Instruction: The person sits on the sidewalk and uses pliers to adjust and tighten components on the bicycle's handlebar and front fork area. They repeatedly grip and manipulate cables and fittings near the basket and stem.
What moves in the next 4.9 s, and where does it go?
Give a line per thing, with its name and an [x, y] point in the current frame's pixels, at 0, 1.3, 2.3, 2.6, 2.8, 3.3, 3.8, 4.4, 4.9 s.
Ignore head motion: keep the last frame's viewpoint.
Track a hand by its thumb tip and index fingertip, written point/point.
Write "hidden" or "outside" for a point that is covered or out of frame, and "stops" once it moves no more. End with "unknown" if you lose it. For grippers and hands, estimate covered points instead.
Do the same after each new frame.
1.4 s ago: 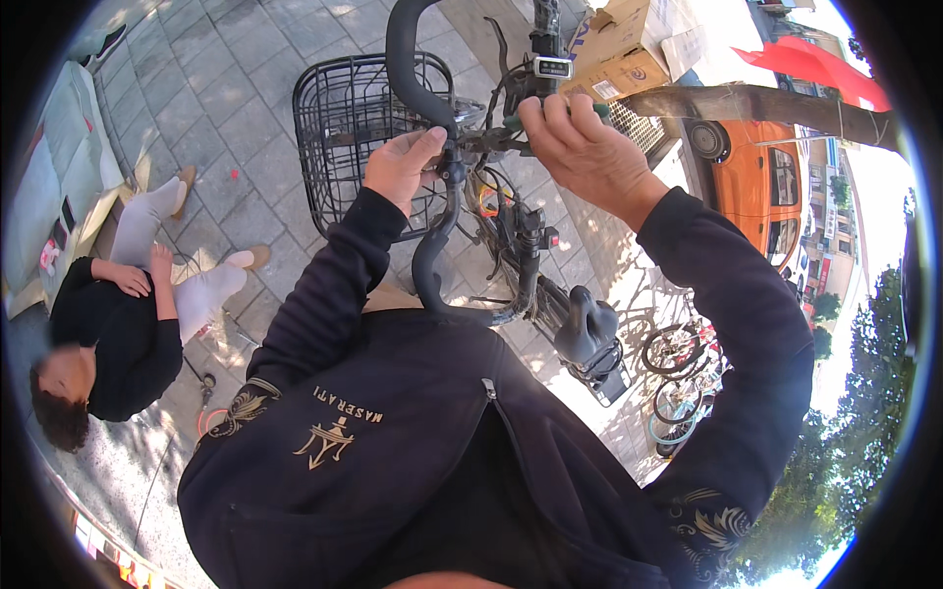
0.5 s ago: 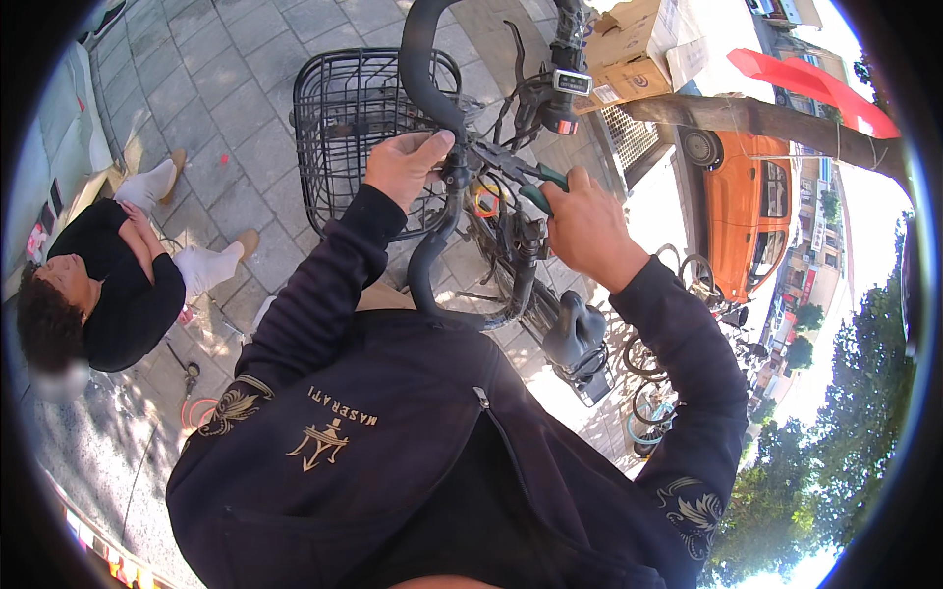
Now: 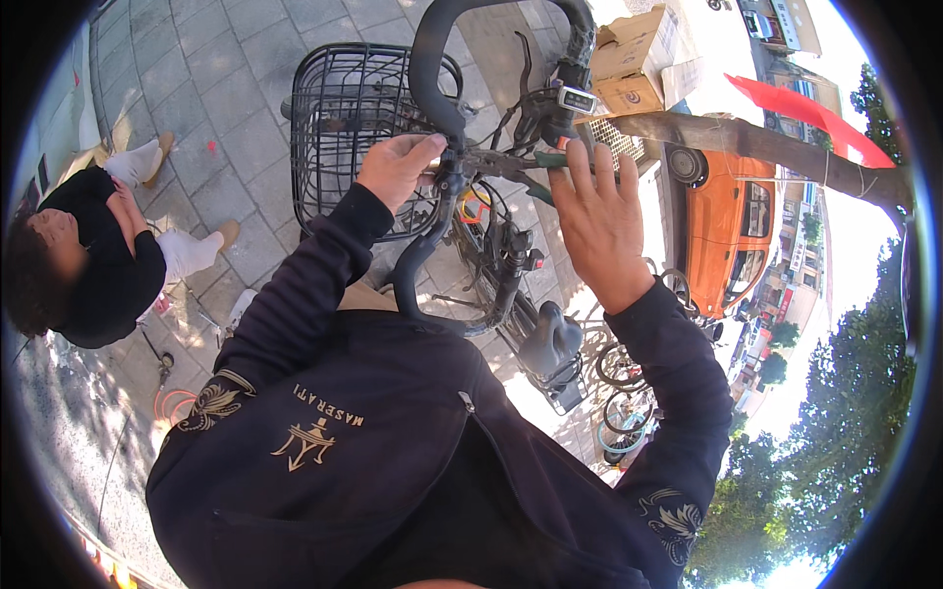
green-handled pliers: [519, 169] [513, 158] [501, 206] [467, 219] [468, 222] [469, 224] [493, 209] [512, 175] [480, 225]
right hand: [574, 202]/[562, 165] [568, 180]/[569, 142] [510, 258]/[502, 248] [473, 260]/[473, 250] [463, 266]/[458, 251] [475, 263]/[458, 246] [505, 255]/[501, 237] [556, 193]/[551, 189] [476, 275]/[484, 260]

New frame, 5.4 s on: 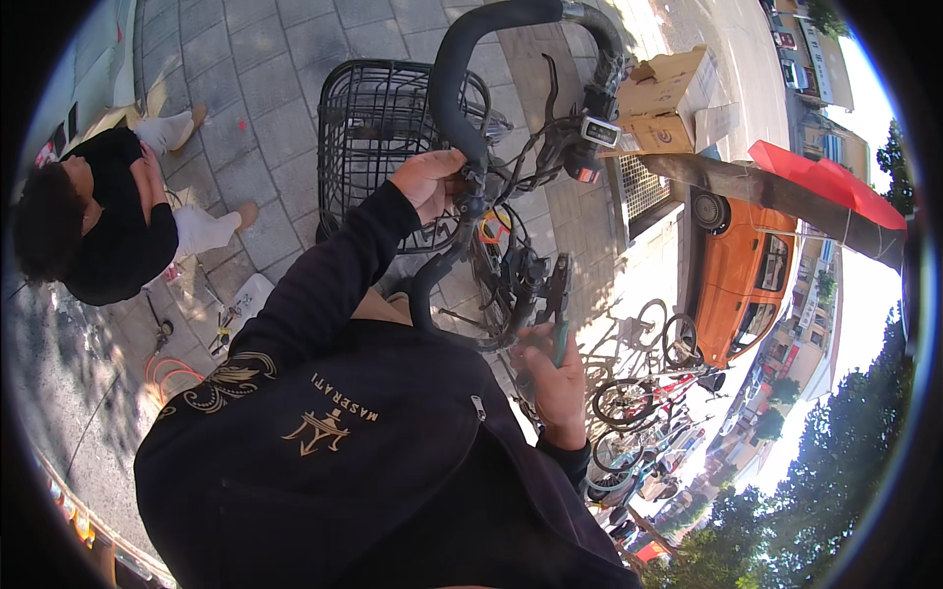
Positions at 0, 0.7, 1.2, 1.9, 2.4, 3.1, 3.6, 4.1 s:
green-handled pliers: [557, 306] [525, 218] [523, 216] [518, 217] [514, 280] [553, 350] [560, 352] [555, 306]
small black clamp bracket: hidden hidden [455, 176] [439, 149] [275, 140] hidden hidden hidden
left hand: [460, 155]/[475, 159] [473, 180]/[461, 155] [479, 188]/[466, 161] [459, 144]/[450, 136] [254, 145]/[256, 126] [696, 341]/[715, 316] [487, 290]/[483, 260] [419, 286]/[410, 260]
right hand: [531, 348]/[536, 327] [542, 262]/[541, 226] [550, 264]/[550, 240] [521, 256]/[522, 244] [510, 316]/[506, 303] [536, 376]/[536, 362] [543, 369]/[547, 358] [537, 334]/[541, 314]

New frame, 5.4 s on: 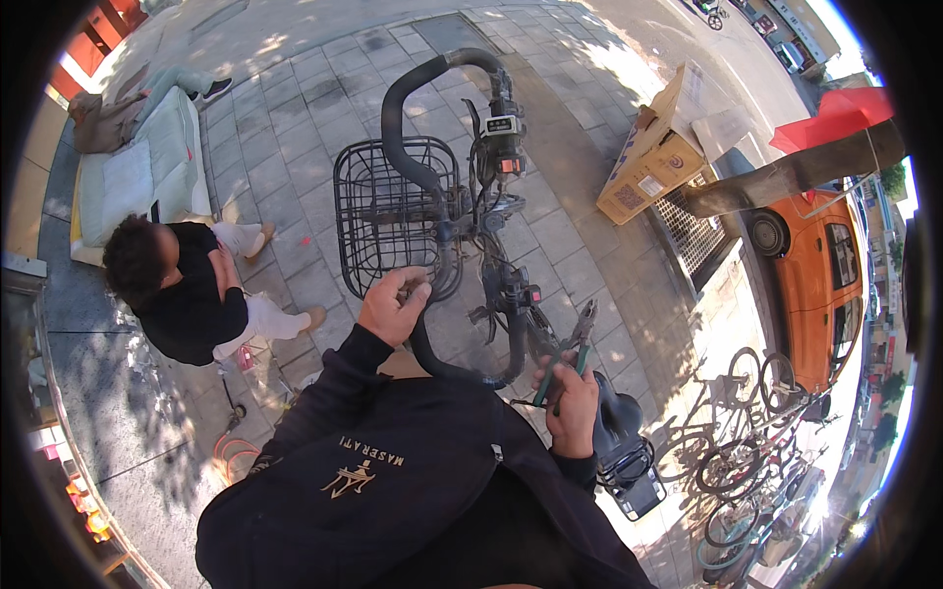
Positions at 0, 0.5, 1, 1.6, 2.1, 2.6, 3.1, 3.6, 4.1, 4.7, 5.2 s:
green-handled pliers: [575, 346] [561, 346] [554, 347] [550, 350] [544, 360] [648, 365] [647, 362] [647, 365] [440, 366] hidden hidden
black bicycle with wire basket: [508, 280] [505, 282] [499, 270] [512, 263] [527, 267] [522, 261] [529, 264] [541, 267] [537, 269] [524, 263] [508, 272]
left hand: [424, 290]/[420, 274] [410, 304]/[407, 299] [380, 274]/[390, 292] [410, 154]/[396, 166] [458, 110]/[440, 110] [460, 116]/[447, 109] [447, 110]/[445, 95] [410, 229]/[422, 171] [384, 200]/[406, 160] [360, 175]/[367, 144] [407, 180]/[406, 159]
right hand: [559, 367]/[563, 354] [548, 365]/[552, 352] [543, 365]/[545, 352] [535, 368]/[539, 355] [528, 374]/[532, 363] [628, 373]/[634, 367] [642, 363]/[643, 355] [641, 371]/[643, 364] [446, 386]/[450, 378] [384, 430]/[383, 426] [405, 385]/[408, 388]

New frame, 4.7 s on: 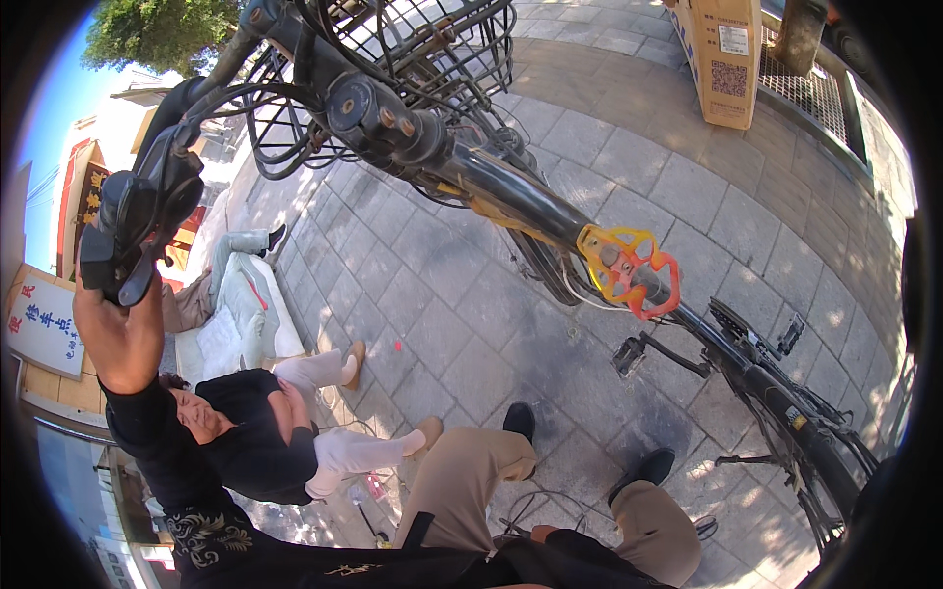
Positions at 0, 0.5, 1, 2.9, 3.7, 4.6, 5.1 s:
green-handled pliers: hidden hidden [592, 440] [580, 406] [579, 393] [627, 233] [624, 229]
black bicycle with wire basket: [597, 247] [550, 305] [480, 398] hidden [638, 281] [605, 231] [605, 231]
left hand: [153, 257]/[132, 218] [170, 227]/[138, 204] [158, 318]/[146, 299] unknown
right hand: [534, 545]/[537, 538] [552, 487]/[561, 488] [592, 465]/[601, 468] [571, 437]/[581, 428] [567, 428]/[576, 402] [604, 272]/[612, 244] [602, 259]/[612, 242]

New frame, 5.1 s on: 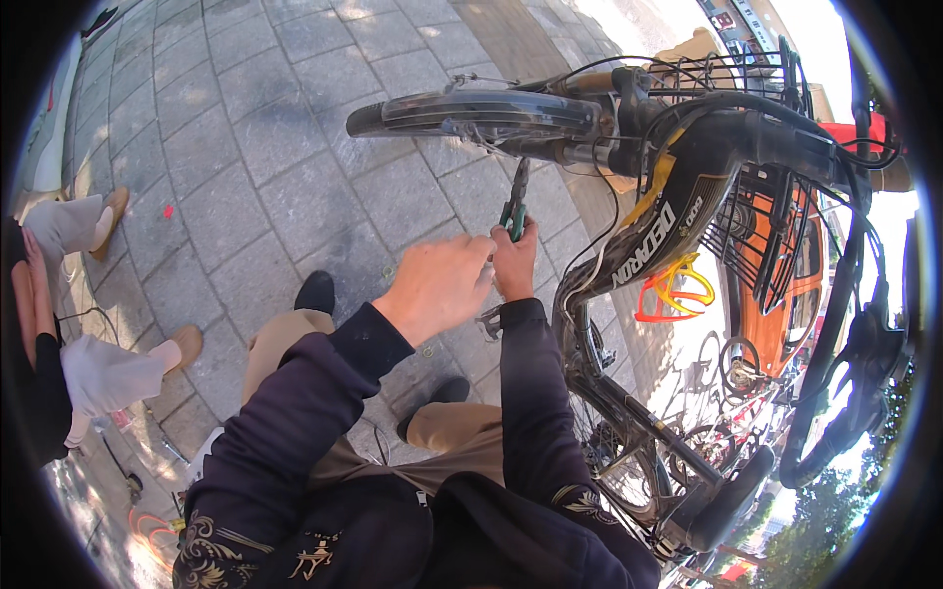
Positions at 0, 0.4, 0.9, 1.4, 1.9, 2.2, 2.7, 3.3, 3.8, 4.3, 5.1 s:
green-handled pliers: [516, 206] [492, 216] [433, 326] [431, 336] stops
small silver metal fitting: hidden hidden hidden hidden hidden hidden hidden [502, 258] [513, 240] [516, 236] [527, 249]
thin black brake cable: [604, 224] [604, 224] [604, 224] [604, 224] [617, 198] [617, 197] [567, 227] [610, 267] [617, 269] [619, 262] [631, 263]
left hand: [487, 275]/[482, 255] [484, 270]/[481, 252] [463, 259]/[453, 226] [470, 289]/[464, 260] [457, 280]/[453, 251] [463, 284]/[462, 255] [439, 225]/[430, 202] [502, 280]/[502, 257] [504, 252]/[517, 234] [510, 245]/[511, 231] [523, 260]/[521, 244]
right hand: [499, 226]/[510, 214] [486, 238]/[471, 238] [430, 348]/[422, 341] [476, 278]/[502, 267] [598, 178]/[607, 173] [579, 189]/[580, 189] [570, 187]/[563, 181] [549, 237]/[527, 223] [538, 242]/[520, 249] [539, 248]/[525, 258] [542, 265]/[540, 254]

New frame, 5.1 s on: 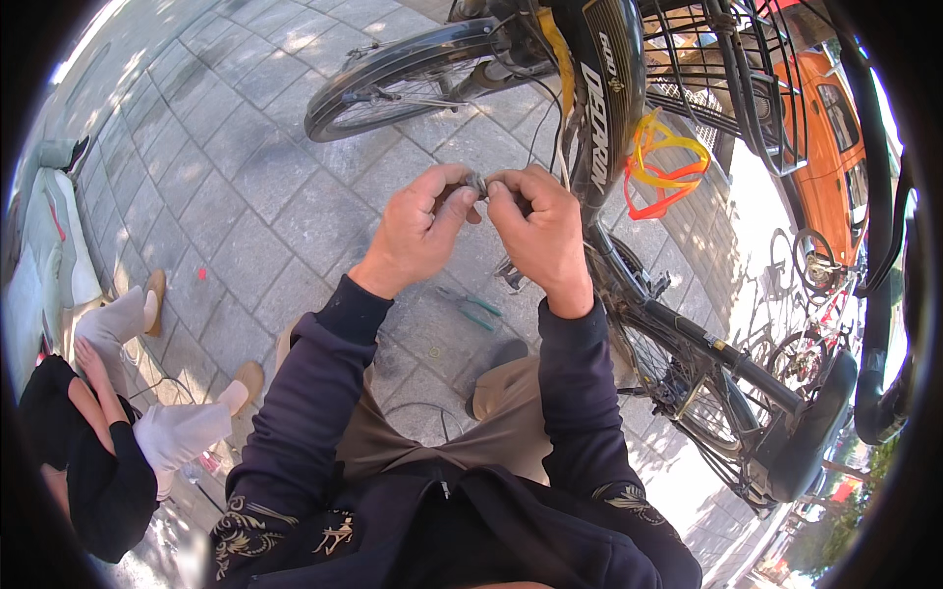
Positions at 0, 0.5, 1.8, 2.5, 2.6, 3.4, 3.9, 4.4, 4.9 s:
green-handled pliers: [471, 305] [471, 305] [471, 305] [471, 305] [471, 305] [464, 302] [460, 301] [451, 347] [452, 337]
small silver metal fitting: [476, 184] [483, 182] [496, 184] [488, 190] [487, 190] hidden hidden hidden hidden
thin black brake cable: [533, 144] [525, 147] [517, 133] [479, 182] [477, 184] [487, 159] [503, 144] [509, 155] [514, 142]
left hand: [473, 196]/[471, 181] [476, 199]/[475, 176] [488, 193]/[486, 171] [477, 182]/[479, 161] [473, 177]/[475, 159] [487, 221]/[496, 206] [499, 233]/[509, 217] [500, 216]/[506, 211] [482, 160]/[483, 172]
right hand: [497, 194]/[494, 184] [492, 196]/[495, 176] [505, 199]/[494, 199] [491, 198]/[482, 194] [488, 201]/[478, 197] [463, 312]/[472, 304] [447, 303]/[458, 298] [439, 323]/[446, 326] [444, 348]/[442, 352]

